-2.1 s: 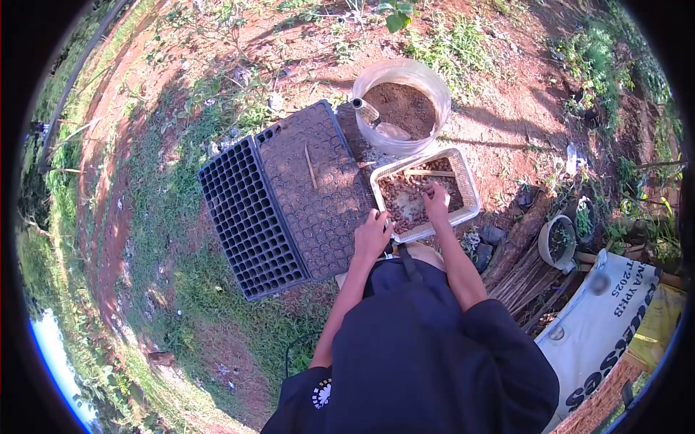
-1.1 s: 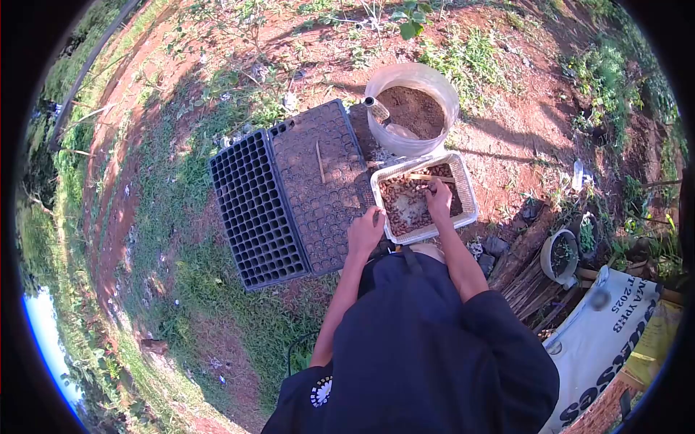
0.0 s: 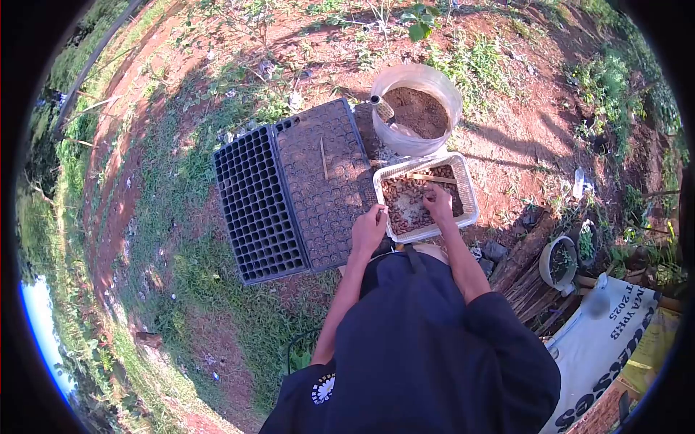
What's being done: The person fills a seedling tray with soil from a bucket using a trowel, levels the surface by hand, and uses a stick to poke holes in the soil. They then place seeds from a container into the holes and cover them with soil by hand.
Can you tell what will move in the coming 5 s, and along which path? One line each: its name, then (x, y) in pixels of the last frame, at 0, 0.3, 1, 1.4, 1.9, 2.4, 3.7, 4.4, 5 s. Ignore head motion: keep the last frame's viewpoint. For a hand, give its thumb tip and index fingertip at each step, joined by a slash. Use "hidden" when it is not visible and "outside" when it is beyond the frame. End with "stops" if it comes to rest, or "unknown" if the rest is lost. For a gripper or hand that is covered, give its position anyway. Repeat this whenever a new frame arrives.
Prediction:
small seed: hidden (401, 194) (374, 203) (338, 199) (327, 199) (337, 187) hidden hidden hidden
left hand: (386, 212)/(383, 208) (391, 208)/(386, 196) (371, 208)/(367, 201) (333, 202)/(328, 194) (322, 201)/(312, 186) (320, 189)/(311, 178) (301, 127)/(295, 118) stops
right hand: (423, 199)/(425, 191) (399, 193)/(400, 194) (374, 206)/(370, 205) (344, 201)/(343, 199) (331, 201)/(332, 198) (337, 188)/(338, 186) (311, 116)/(310, 113) (309, 119)/(306, 113) (307, 121)/(305, 113)

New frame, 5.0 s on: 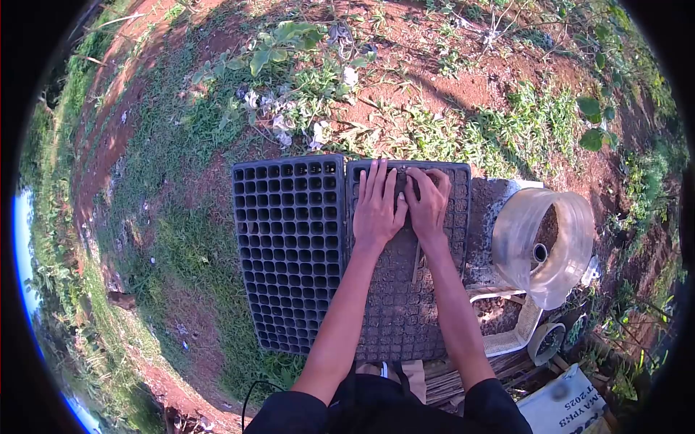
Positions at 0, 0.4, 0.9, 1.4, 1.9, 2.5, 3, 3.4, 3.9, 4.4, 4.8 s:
right hand: (408, 182)/(412, 170) (411, 182)/(413, 171) (409, 199)/(402, 180) (410, 196)/(407, 178) (414, 192)/(412, 175) (413, 192)/(412, 177) (411, 194)/(409, 173) (407, 189)/(403, 167) (411, 186)/(411, 162) (415, 188)/(410, 172) (414, 191)/(410, 173)

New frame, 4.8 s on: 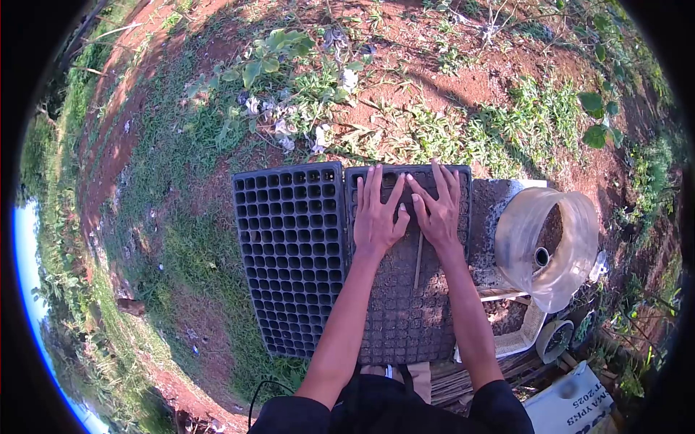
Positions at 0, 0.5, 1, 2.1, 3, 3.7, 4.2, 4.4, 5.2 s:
metal hand trowel: (540, 265) (540, 265) (540, 265) (574, 256) (550, 246) (568, 259) (577, 269) (577, 272) (519, 290)
left hand: (401, 207)/(399, 174) (398, 206)/(397, 182) (363, 294)/(375, 291) (372, 335)/(377, 329) (375, 357)/(379, 347) (375, 362)/(379, 351) (377, 360)/(381, 350) (379, 358)/(383, 348) (339, 294)/(347, 280)
right hand: (414, 196)/(409, 178) (453, 290)/(454, 277) (551, 254)/(545, 237) (571, 255)/(580, 246) (545, 250)/(552, 237) (571, 260)/(573, 245) (581, 272)/(584, 256) (585, 273)/(586, 258) (538, 306)/(540, 283)

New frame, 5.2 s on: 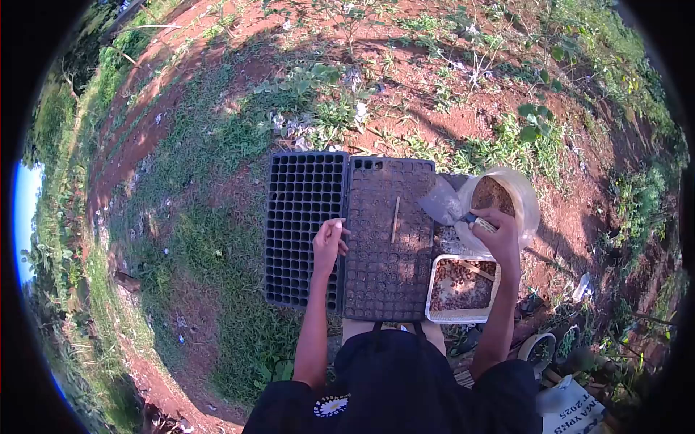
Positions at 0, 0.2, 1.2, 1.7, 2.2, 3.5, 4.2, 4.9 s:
metal hand trowel: (454, 209) (408, 203) (393, 188) (395, 187) (395, 186) (392, 187) (433, 216) (431, 193)
left hand: (337, 222)/(343, 220) (343, 188)/(347, 186) (366, 170)/(365, 171) (368, 168)/(367, 169) (369, 167)/(369, 168) (368, 168)/(367, 169) (361, 222)/(356, 208) (368, 226)/(358, 205)
right hand: (474, 227)/(474, 213) (428, 220)/(429, 205) (408, 196)/(410, 189) (409, 193)/(412, 185) (410, 190)/(411, 185) (408, 191)/(409, 188) (452, 241)/(457, 228) (440, 219)/(438, 220)

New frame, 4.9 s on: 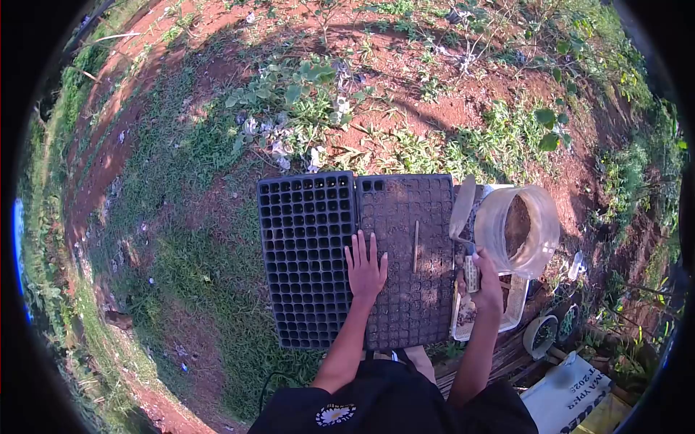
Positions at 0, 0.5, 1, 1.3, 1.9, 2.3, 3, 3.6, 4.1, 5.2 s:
metal hand trowel: (463, 224) (424, 204) (406, 200) (397, 201) (410, 203) (404, 227) (399, 209) (499, 214) (515, 257) (515, 257)
thin wooden stick: (416, 246) (416, 246) (416, 246) (416, 246) (416, 246) (416, 246) (416, 246) (416, 246) (416, 246) (430, 209)
right hand: (476, 253)/(471, 253) (418, 217)/(426, 217) (402, 215)/(411, 215) (397, 215)/(405, 214) (416, 223)/(426, 218) (423, 234)/(426, 222) (418, 214)/(423, 202) (504, 249)/(512, 237) (525, 261)/(529, 251) (424, 217)/(422, 209)

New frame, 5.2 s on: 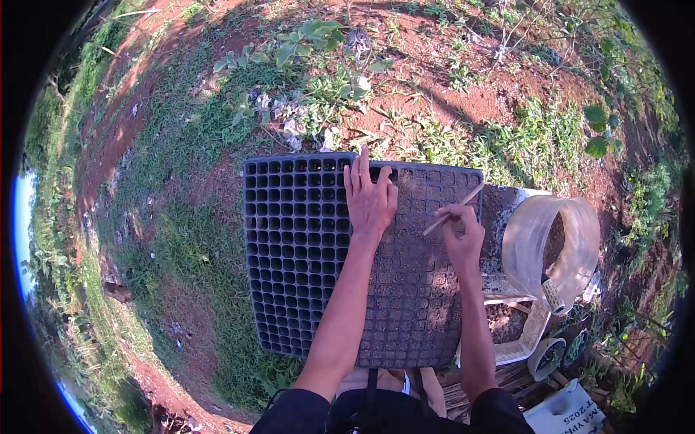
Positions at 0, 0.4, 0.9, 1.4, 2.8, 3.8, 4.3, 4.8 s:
thin wooden stick: (453, 210) (403, 154) (390, 148) (439, 164) (432, 175) (427, 178) stops
left hand: (386, 182)/(385, 170) (385, 183)/(374, 164) (386, 180)/(376, 157) (386, 182)/(376, 155) (395, 191)/(385, 173) unknown
right hand: (444, 220)/(442, 211) (392, 175)/(399, 156) (389, 174)/(389, 166) (431, 163)/(431, 159) (421, 177)/(424, 172) (415, 181)/(419, 177) stops

